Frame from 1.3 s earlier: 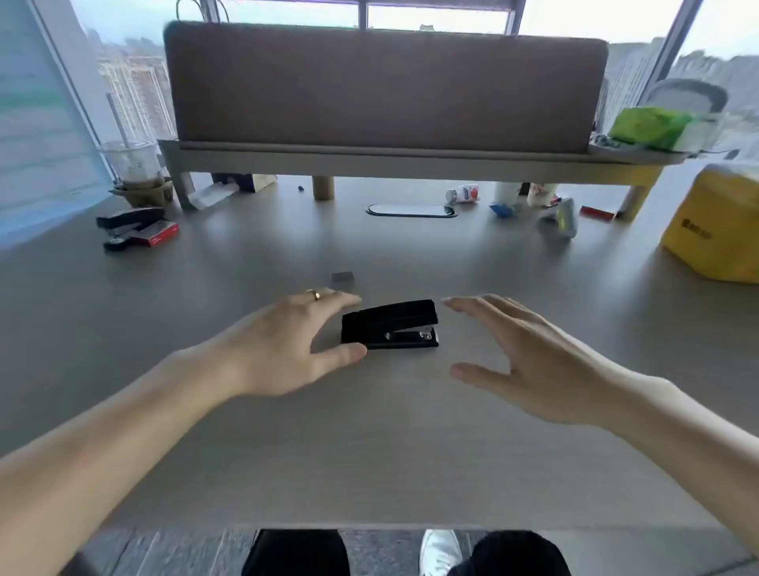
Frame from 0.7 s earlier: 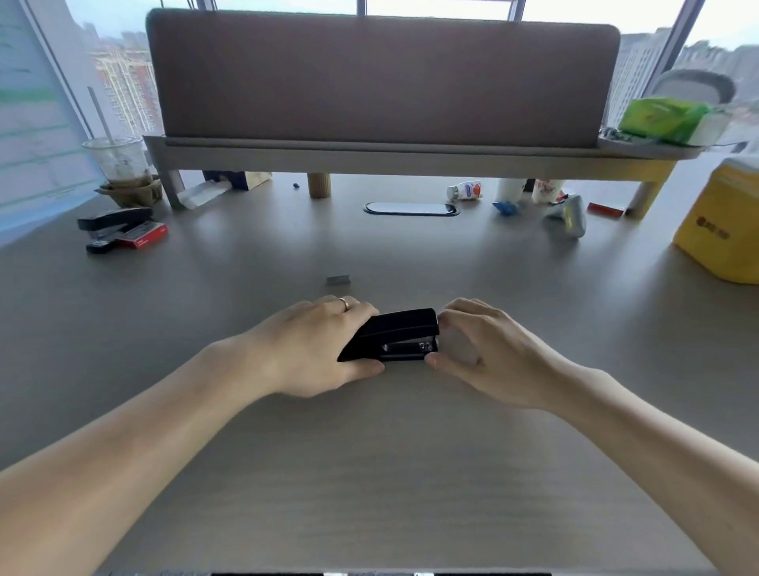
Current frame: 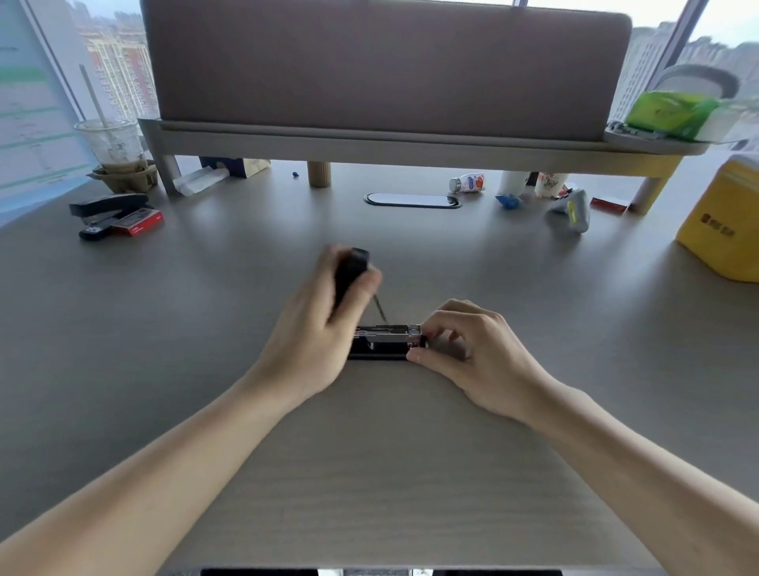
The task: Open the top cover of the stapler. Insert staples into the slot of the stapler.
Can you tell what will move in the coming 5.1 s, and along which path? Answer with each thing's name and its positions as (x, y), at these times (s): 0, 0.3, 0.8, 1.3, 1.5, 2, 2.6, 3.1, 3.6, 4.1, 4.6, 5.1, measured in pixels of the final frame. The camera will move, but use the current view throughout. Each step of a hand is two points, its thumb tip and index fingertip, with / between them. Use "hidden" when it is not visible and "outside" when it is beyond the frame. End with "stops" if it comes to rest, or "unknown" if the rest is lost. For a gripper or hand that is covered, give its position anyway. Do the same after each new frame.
black stapler: (382, 341) (365, 338) (364, 339) (363, 339) (363, 339) (363, 339) (363, 339) (363, 339) (363, 339) (363, 339) (363, 339) (372, 345)
strip of staples: (339, 272) (339, 272) (339, 272) (339, 272) (339, 272) (370, 282) (374, 281) (371, 282) (373, 278) (376, 282) (382, 293) (391, 325)
left hand: (373, 272)/(366, 277) (239, 282)/(253, 287) (313, 337)/(320, 305) (326, 272)/(324, 259) (333, 277)/(334, 256) (360, 281)/(369, 267) (368, 264)/(363, 271) (369, 271)/(366, 281) (370, 266)/(365, 268) (370, 270)/(365, 270) (375, 296)/(379, 288) (380, 324)/(391, 318)
right hand: (410, 350)/(423, 349) (410, 350)/(425, 350) (411, 349)/(424, 348) (439, 301)/(423, 303) (425, 291)/(416, 285) (382, 276)/(384, 266) (380, 290)/(382, 281) (375, 289)/(377, 277) (384, 267)/(379, 283) (387, 280)/(388, 278) (399, 306)/(401, 293) (408, 341)/(411, 336)

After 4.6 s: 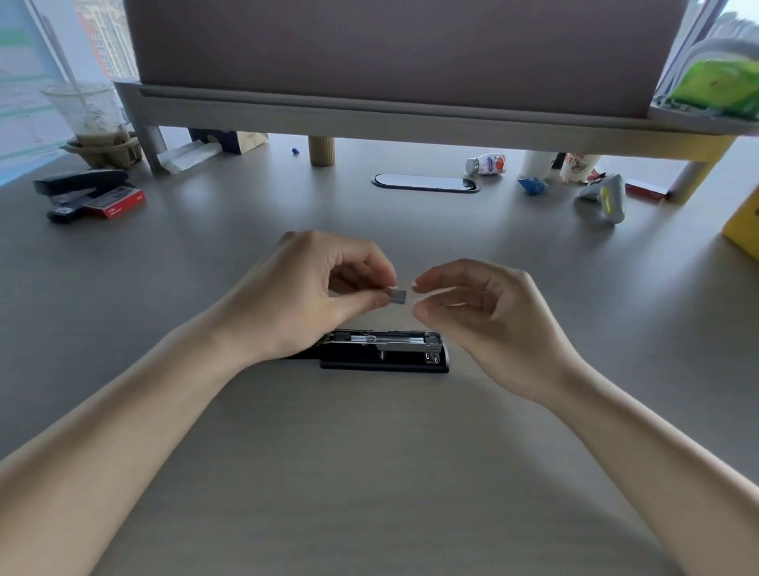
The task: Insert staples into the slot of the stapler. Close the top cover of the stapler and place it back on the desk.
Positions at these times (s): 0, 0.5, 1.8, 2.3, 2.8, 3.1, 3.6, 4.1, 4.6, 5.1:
black stapler: (374, 352) (381, 356) (387, 352) (388, 353) (388, 353) (376, 349) (369, 347) (386, 340) (412, 337) (414, 338)
strip of staples: (395, 296) (405, 336) (404, 338) (406, 337) (409, 338) (410, 335) (410, 335) hidden hidden hidden
left hand: (386, 300)/(391, 291) (392, 335)/(406, 328) (380, 351)/(382, 342) (382, 351)/(387, 343) (382, 351)/(387, 344) (337, 366)/(337, 329) (300, 340)/(310, 308) (422, 339)/(416, 324) (419, 273)/(386, 333) (425, 276)/(394, 335)
right hand: (416, 313)/(418, 297) (425, 354)/(428, 348) (424, 354)/(431, 348) (424, 355)/(431, 347) (424, 356)/(430, 346) (425, 352)/(431, 347) (425, 355)/(427, 349) (425, 352)/(433, 354) (423, 357)/(430, 307) (423, 355)/(429, 310)

